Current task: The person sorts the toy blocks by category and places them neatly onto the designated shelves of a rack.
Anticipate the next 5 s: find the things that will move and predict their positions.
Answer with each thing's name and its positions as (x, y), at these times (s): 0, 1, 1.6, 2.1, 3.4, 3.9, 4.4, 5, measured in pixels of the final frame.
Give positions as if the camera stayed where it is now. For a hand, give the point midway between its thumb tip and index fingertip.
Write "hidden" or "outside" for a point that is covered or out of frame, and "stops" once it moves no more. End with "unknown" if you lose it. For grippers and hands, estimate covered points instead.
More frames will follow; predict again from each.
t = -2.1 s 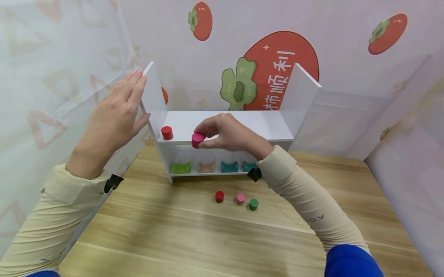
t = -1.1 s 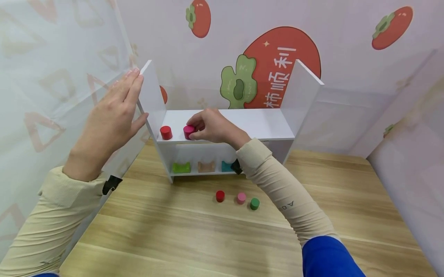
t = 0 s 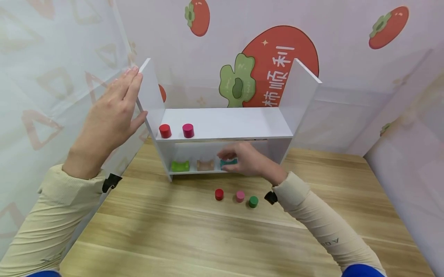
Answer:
red cylinder block: (219, 195) (220, 194) (221, 192) (223, 185) (212, 136) (211, 131) stops
right hand: (219, 163) (218, 196) (219, 195) (222, 189) (211, 139) (210, 133) (209, 131) (227, 134)

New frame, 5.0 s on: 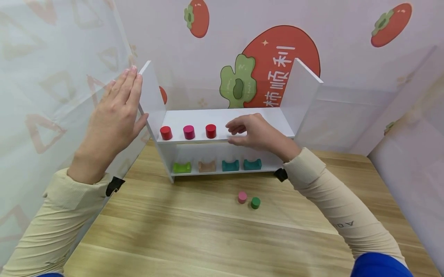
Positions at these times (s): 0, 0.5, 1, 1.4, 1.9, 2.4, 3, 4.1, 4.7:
light pink cylinder block: (242, 198) (242, 198) (242, 198) (242, 198) (243, 198) (243, 197) (247, 183) (239, 132) (236, 129)
right hand: (228, 135) (240, 158) (246, 186) (245, 197) (242, 200) (241, 201) (245, 186) (237, 135) (235, 130)

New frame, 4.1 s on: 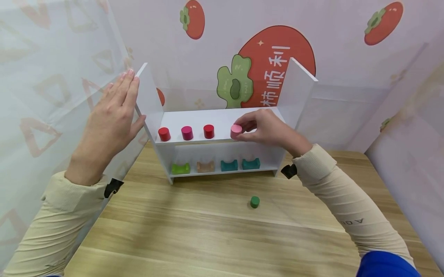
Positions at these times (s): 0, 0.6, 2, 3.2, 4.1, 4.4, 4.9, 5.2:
green cylinder block: (255, 202) (255, 202) (255, 202) (255, 202) (257, 198) (261, 184) (263, 158) (262, 142)
right hand: (234, 135) (232, 129) (258, 152) (258, 203) (257, 200) (261, 188) (263, 162) (261, 144)

